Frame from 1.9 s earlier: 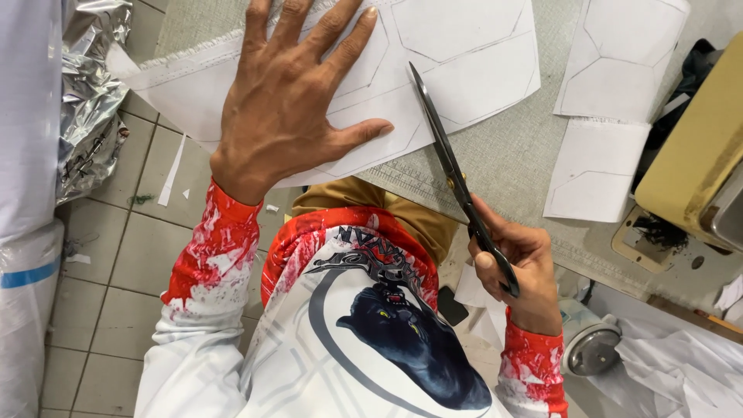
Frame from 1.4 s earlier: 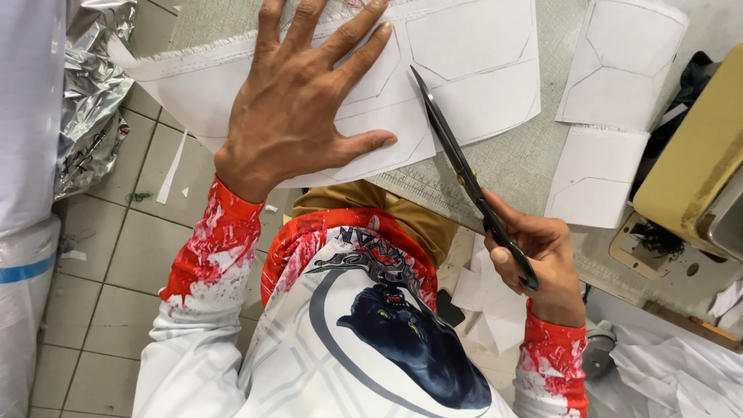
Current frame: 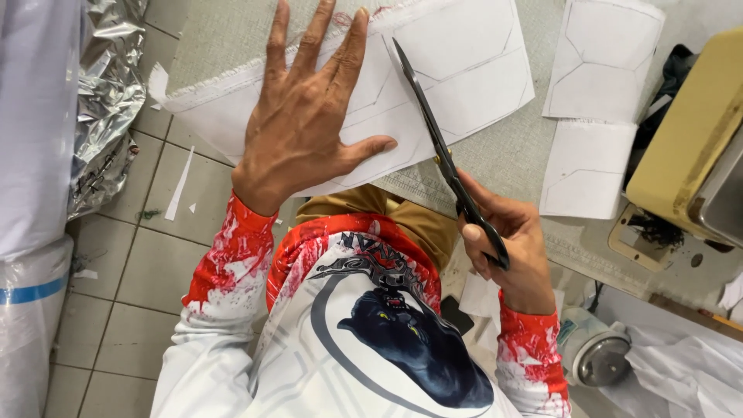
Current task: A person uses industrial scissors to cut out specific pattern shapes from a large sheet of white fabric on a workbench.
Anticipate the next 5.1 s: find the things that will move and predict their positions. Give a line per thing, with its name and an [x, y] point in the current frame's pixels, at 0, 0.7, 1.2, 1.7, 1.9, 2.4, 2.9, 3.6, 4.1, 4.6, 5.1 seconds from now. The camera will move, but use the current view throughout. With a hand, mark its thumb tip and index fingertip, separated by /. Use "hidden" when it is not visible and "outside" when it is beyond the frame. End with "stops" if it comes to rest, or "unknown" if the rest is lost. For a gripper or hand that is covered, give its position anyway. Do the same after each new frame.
large black tailor's scissors: [445, 159] [436, 124] [541, 158] [568, 167] [561, 163] [551, 193] [516, 240] [462, 224] [462, 218] [461, 210] [461, 207]
large white marked fabric sheet: [348, 99] [346, 102] [332, 71] [296, 53] [280, 46] [416, 109] [408, 88] [414, 102] [420, 107] [420, 114] [421, 116]
white fabric pattern piece: hidden [473, 59] [525, 29] outside outside outside hidden hidden hidden hidden hidden
left hand: [406, 145]/[365, 16] [404, 141]/[366, 12] [445, 5]/outside unknown
right hand: [463, 231]/[459, 173] [446, 197]/[446, 136] [515, 231]/[547, 177] [533, 231]/[568, 186] [531, 236]/[561, 185] [521, 257]/[555, 214] [528, 326]/[521, 253] [471, 298]/[469, 238] [465, 291]/[469, 234] [467, 283]/[472, 227] [466, 283]/[474, 226]

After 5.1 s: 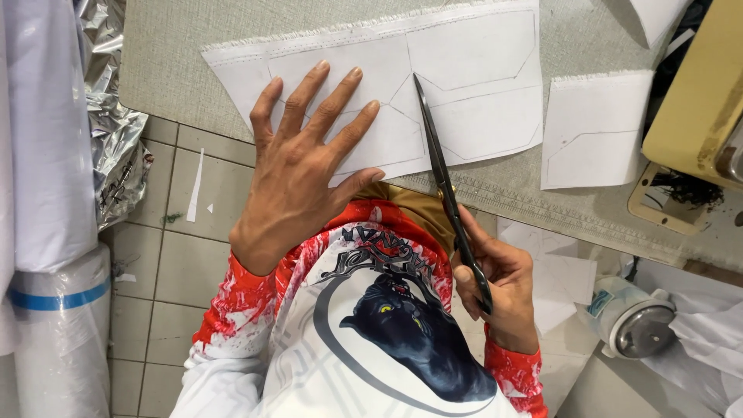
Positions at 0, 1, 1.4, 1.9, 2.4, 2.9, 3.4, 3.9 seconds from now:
large black tailor's scissors: [445, 189] [445, 185] [441, 186] [438, 182] [439, 182] [438, 177] [439, 173] [436, 163]
right hand: [453, 272]/[462, 208] [456, 267]/[462, 203] [450, 266]/[454, 204] [445, 263]/[450, 202] [444, 264]/[453, 201] [446, 256]/[452, 196] [448, 253]/[453, 191] [441, 245]/[449, 183]

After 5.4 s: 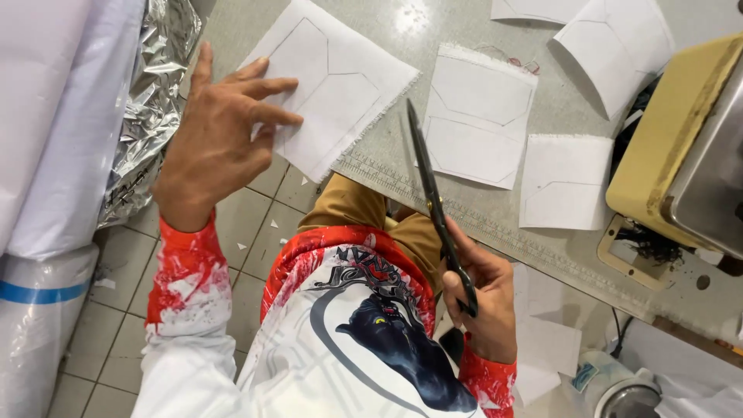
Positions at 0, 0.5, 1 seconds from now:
large black tailor's scissors: [435, 207] [424, 219] [407, 212]
left hand: [288, 138]/[304, 124] [330, 136]/[308, 72] [332, 127]/[313, 72]
right hand: [441, 276]/[449, 220] [448, 286]/[436, 231] [417, 282]/[420, 225]

